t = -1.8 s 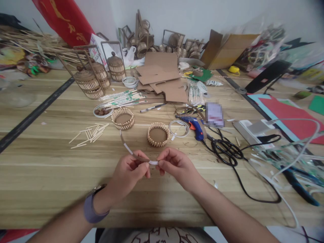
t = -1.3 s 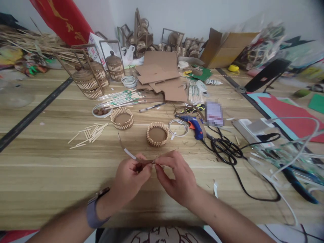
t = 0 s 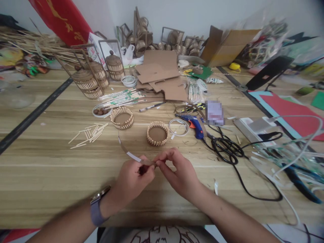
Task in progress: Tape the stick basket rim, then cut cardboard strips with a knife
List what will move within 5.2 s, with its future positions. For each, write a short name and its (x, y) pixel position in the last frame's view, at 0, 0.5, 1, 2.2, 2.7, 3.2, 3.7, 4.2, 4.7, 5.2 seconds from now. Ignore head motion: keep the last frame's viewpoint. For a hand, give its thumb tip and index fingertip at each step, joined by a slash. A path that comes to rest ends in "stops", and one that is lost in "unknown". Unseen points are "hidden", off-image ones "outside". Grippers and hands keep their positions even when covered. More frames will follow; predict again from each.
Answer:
long thin cardboard strip: (144, 162) (144, 163) (135, 161) (139, 163) (139, 163) (140, 164) (142, 165) (143, 161) (142, 161) (141, 158)
white tape backing piece: hidden hidden (177, 135) (178, 143) stops
white tape backing piece: (134, 157) (133, 158) (125, 156) (129, 159) (130, 160) (131, 160) (133, 159) (132, 155) (133, 155) (130, 153)
left hand: (151, 166)/(150, 174) (150, 168)/(150, 175) (148, 166)/(144, 175) (150, 163)/(154, 167) (151, 163)/(156, 166) (151, 164)/(156, 167) (153, 167)/(156, 171) (153, 164)/(154, 168) (153, 166)/(155, 169) (152, 162)/(151, 168)
right hand: (159, 161)/(159, 162) (160, 163)/(161, 163) (182, 139)/(180, 137) (152, 163)/(158, 165) (153, 164)/(159, 166) (152, 166)/(161, 166) (152, 168)/(162, 167) (151, 167)/(160, 166) (154, 167)/(161, 168) (152, 164)/(158, 167)

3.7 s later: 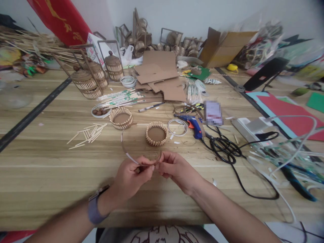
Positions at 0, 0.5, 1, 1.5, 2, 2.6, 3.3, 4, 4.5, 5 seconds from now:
long thin cardboard strip: (141, 165) (142, 161) (142, 161) (141, 158) (141, 158) (142, 161) (136, 154) (145, 162) (144, 157) (145, 155)
white tape backing piece: (132, 159) (131, 155) (133, 155) (129, 153) (129, 153) (131, 157) (123, 151) (138, 156) (151, 163) (154, 163)
white tape backing piece: hidden hidden hidden hidden hidden hidden hidden (124, 139) (135, 144) (134, 145)
left hand: (152, 167)/(155, 171) (152, 164)/(153, 168) (153, 166)/(155, 169) (151, 162)/(150, 168) (150, 162)/(150, 170) (152, 164)/(156, 168) (146, 157)/(144, 164) (155, 169)/(152, 177) (160, 175)/(154, 182) (149, 160)/(148, 167)
right hand: (151, 168)/(161, 167) (150, 167)/(159, 166) (153, 167)/(160, 167) (152, 164)/(157, 167) (156, 160)/(155, 161) (158, 160)/(156, 163) (170, 151)/(169, 157) (170, 143)/(167, 143) (158, 165)/(159, 170) (161, 164)/(161, 170)

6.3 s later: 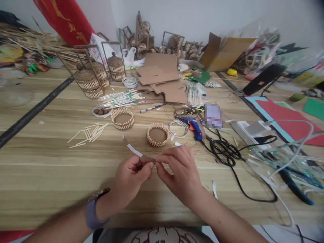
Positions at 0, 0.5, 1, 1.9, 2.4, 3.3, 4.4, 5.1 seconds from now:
long thin cardboard strip: (147, 159) (148, 162) (148, 164) (141, 151) (146, 155) (161, 146) (156, 158) (156, 162)
white tape backing piece: (135, 151) (136, 154) (137, 153) (124, 141) (129, 145) (150, 146) hidden hidden
white tape backing piece: hidden hidden hidden hidden hidden (121, 144) (135, 157) (138, 162)
left hand: (152, 164)/(147, 172) (152, 168)/(148, 175) (154, 168)/(150, 174) (142, 154)/(136, 160) (148, 158)/(141, 163) (138, 148)/(131, 161) (152, 159)/(146, 163) (152, 164)/(146, 170)
right hand: (159, 159)/(157, 163) (160, 161)/(158, 166) (161, 162)/(158, 166) (180, 143)/(180, 149) (165, 155)/(163, 147) (182, 149)/(178, 146) (161, 158)/(159, 161) (162, 163)/(161, 167)

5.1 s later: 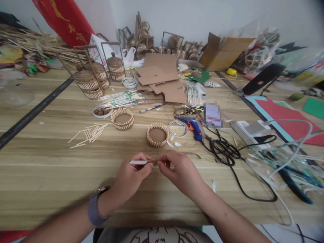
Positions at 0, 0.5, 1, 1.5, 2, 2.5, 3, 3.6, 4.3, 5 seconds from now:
long thin cardboard strip: (156, 162) (156, 163) (156, 163) (156, 164) (156, 164) (156, 164) (157, 165) (156, 165) (156, 165) (161, 156)
white tape backing piece: (138, 162) (138, 164) (138, 164) (139, 164) (139, 164) (138, 164) (138, 165) (138, 164) (138, 164) (131, 157)
left hand: (152, 164)/(146, 170) (152, 165)/(146, 171) (152, 165)/(147, 171) (153, 166)/(146, 172) (153, 166)/(146, 172) (152, 165)/(146, 172) (152, 166)/(146, 173) (152, 166)/(146, 173) (153, 166)/(145, 173) (148, 160)/(138, 164)
right hand: (162, 163)/(160, 167) (163, 163)/(164, 170) (162, 164)/(160, 168) (162, 165)/(161, 170) (162, 165)/(161, 170) (162, 164)/(161, 171) (162, 164)/(162, 171) (162, 164)/(161, 170) (163, 165)/(162, 171) (181, 146)/(181, 151)

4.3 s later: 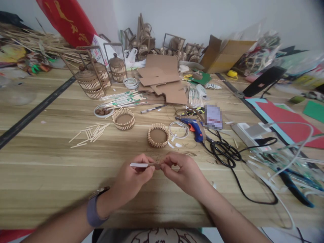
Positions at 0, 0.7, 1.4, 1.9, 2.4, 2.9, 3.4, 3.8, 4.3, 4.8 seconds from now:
long thin cardboard strip: (157, 166) (162, 157) (172, 172) (203, 170) (169, 172) (208, 166) (208, 166) (209, 167) (211, 167) (211, 165)
white tape backing piece: (139, 165) (132, 157) (143, 161) (152, 168) (163, 171) (161, 167) (160, 167) (159, 166) hidden hidden
left hand: (154, 167)/(146, 174) (149, 160)/(140, 165) (158, 168)/(150, 171) (166, 177)/(163, 181) (161, 170)/(160, 180) (160, 167)/(160, 176) (161, 168)/(155, 170) (160, 168)/(156, 172) (161, 170)/(156, 174) (161, 171)/(155, 175)
right hand: (164, 166)/(163, 172) (182, 147)/(182, 152) (175, 148)/(171, 147) (160, 170)/(161, 176) (172, 171)/(175, 179) (165, 167)/(162, 169) (165, 167)/(164, 174) (163, 165)/(163, 172) stops

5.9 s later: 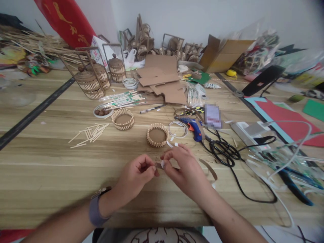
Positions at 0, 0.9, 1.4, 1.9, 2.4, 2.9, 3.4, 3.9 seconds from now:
long thin cardboard strip: (208, 167) (173, 153) (163, 149) (227, 153) (208, 163) (168, 156) (164, 156) (163, 157)
round stick basket: (157, 135) (157, 135) (157, 135) (157, 135) (159, 137) (151, 155) (149, 151) (151, 151)
left hand: (156, 168)/(152, 171) (143, 155)/(138, 156) (143, 156)/(138, 157) (159, 149)/(160, 142) (159, 152)/(155, 151) (152, 165)/(151, 164) (145, 161)/(152, 161) (152, 160)/(158, 160)
right hand: (166, 160)/(166, 165) (189, 145)/(185, 144) (173, 148)/(171, 151) (229, 127)/(229, 132) (211, 135)/(210, 137) (173, 153)/(176, 156) (169, 155)/(175, 158) (168, 156)/(174, 160)

